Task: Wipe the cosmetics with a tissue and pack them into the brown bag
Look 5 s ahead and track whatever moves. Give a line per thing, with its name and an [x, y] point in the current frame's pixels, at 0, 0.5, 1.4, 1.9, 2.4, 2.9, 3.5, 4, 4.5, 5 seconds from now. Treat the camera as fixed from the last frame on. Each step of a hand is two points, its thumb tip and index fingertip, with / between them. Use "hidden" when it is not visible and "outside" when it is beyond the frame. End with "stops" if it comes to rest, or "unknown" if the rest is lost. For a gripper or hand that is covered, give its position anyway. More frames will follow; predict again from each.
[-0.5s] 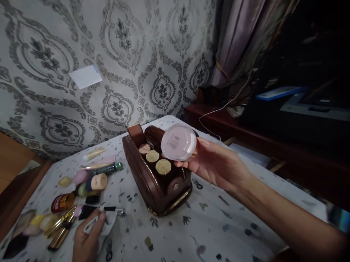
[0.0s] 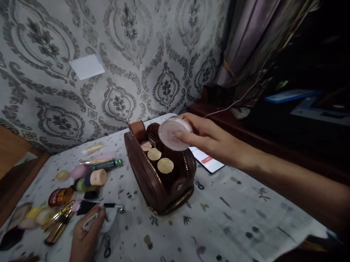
white tissue: [101, 220] [106, 222] [111, 223] [113, 224] [114, 222] [116, 224] [115, 224] [114, 224] [113, 226] [116, 227]
round pale pink powder jar: [176, 133] [152, 143] hidden hidden hidden [166, 151] stops
left hand: [105, 212]/[104, 217] [108, 216]/[108, 213] [113, 218]/[112, 217] [114, 218]/[113, 211] [116, 220]/[115, 213] [115, 219]/[115, 211] [116, 221]/[117, 218] [116, 220]/[116, 218] [118, 221]/[116, 230] [116, 220]/[116, 214]
right hand: [172, 135]/[172, 133] [159, 147]/[154, 140] [167, 151]/[163, 149] [163, 156]/[159, 155] unknown

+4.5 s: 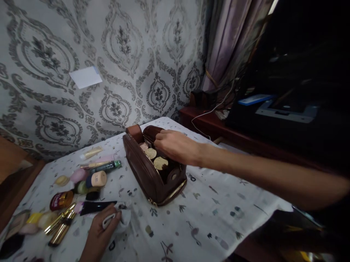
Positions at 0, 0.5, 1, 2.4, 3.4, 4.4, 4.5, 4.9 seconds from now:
white tissue: [118, 219] [120, 221] [94, 216] [95, 218] outside outside outside outside
left hand: [123, 212]/[120, 224] [120, 213]/[119, 210] [98, 202]/[93, 223] [98, 205]/[99, 209] outside [3, 245]/outside unknown
right hand: [159, 151]/[161, 154] [136, 260]/[153, 253] [98, 225]/[120, 230] [93, 240]/[116, 238] [89, 245]/[117, 239] [98, 235]/[105, 241] [99, 235]/[103, 240] [96, 244]/[96, 247]

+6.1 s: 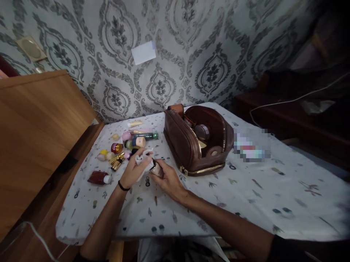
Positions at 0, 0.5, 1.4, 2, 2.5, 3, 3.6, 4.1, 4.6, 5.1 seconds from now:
white tissue: [144, 159] [144, 165] [143, 166] [138, 167] [143, 170] [142, 169] [140, 169] [149, 162] [147, 162] [139, 167]
beige foundation bottle with black cap: [156, 168] [156, 168] [154, 167] [150, 174] [153, 174] [154, 176] [156, 173] [157, 177] [153, 173] [150, 169]
left hand: [152, 155]/[152, 156] [153, 162]/[154, 157] [146, 159]/[150, 152] [142, 156]/[144, 164] [148, 160]/[150, 168] unknown
right hand: [152, 174]/[150, 166] [150, 175]/[153, 169] [148, 173]/[151, 168] [145, 181]/[141, 172] [147, 182]/[147, 167] [151, 164]/[152, 170] [152, 159]/[152, 175] [151, 162]/[150, 174] unknown

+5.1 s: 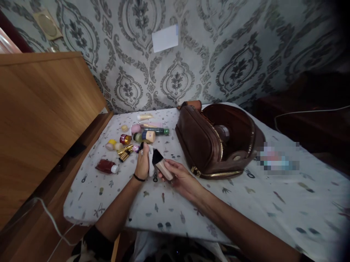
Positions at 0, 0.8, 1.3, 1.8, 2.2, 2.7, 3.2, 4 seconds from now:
white tissue: [150, 162] [157, 155] [153, 164] [169, 166] [167, 166] [167, 164] [159, 175] [155, 180]
beige foundation bottle with black cap: [162, 166] [165, 165] [163, 165] [170, 154] [172, 154] [175, 156] [171, 157] [172, 161]
left hand: [147, 143]/[157, 153] [166, 154]/[161, 149] [147, 144]/[160, 150] [177, 164]/[175, 157] [174, 163]/[175, 157] [175, 164]/[172, 159] [164, 151]/[166, 164] [169, 155]/[172, 164]
right hand: [163, 163]/[162, 161] [166, 161]/[163, 161] [162, 163]/[159, 161] [173, 154]/[166, 156] [177, 151]/[166, 154] [172, 155]/[173, 153] [172, 156]/[169, 151] [175, 161]/[177, 150]

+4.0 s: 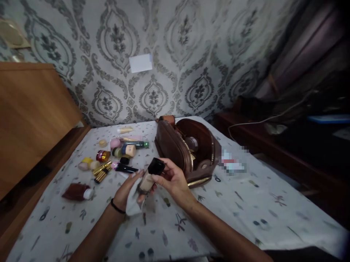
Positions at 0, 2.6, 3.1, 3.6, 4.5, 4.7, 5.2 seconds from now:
white tissue: [134, 199] hidden hidden [158, 187] [183, 198] [185, 199] [188, 203]
beige foundation bottle with black cap: [150, 177] [201, 150] [201, 149] hidden hidden hidden hidden
right hand: [152, 177]/[155, 164] [205, 145]/[199, 145] [207, 145]/[205, 145] [207, 144]/[203, 145] [190, 156]/[185, 157] [190, 156]/[187, 158] [192, 158]/[192, 160]

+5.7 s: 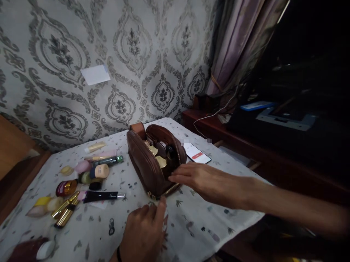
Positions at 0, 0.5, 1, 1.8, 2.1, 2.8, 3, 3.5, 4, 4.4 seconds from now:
white tissue: [165, 222] [146, 226] [101, 237] [23, 255] [26, 255] outside [56, 247] [112, 201] [106, 207] [109, 214]
dark red bottle with white cap: [32, 251] [32, 251] [32, 251] [33, 254] [40, 254] [43, 260] [75, 245] [122, 203] [120, 196] [118, 206]
black tube with pink end and silver tip: [101, 196] [101, 196] [101, 196] [98, 199] [95, 203] [86, 196] stops
left hand: [158, 213]/[165, 198] [144, 226]/[149, 212] [115, 233]/[120, 231] [33, 240]/[30, 235] [39, 240]/[34, 240] [37, 239]/[30, 249] [64, 222]/[62, 229] [116, 191]/[120, 191] [104, 190]/[110, 186] [110, 195]/[117, 192]
right hand: [189, 179]/[170, 182] [189, 187]/[169, 179] [142, 223]/[129, 232] [119, 212]/[108, 210] [117, 216]/[105, 216] [100, 234]/[87, 228] [88, 260]/[84, 230] [120, 212]/[116, 192] [121, 201]/[121, 181] [118, 212]/[111, 200]

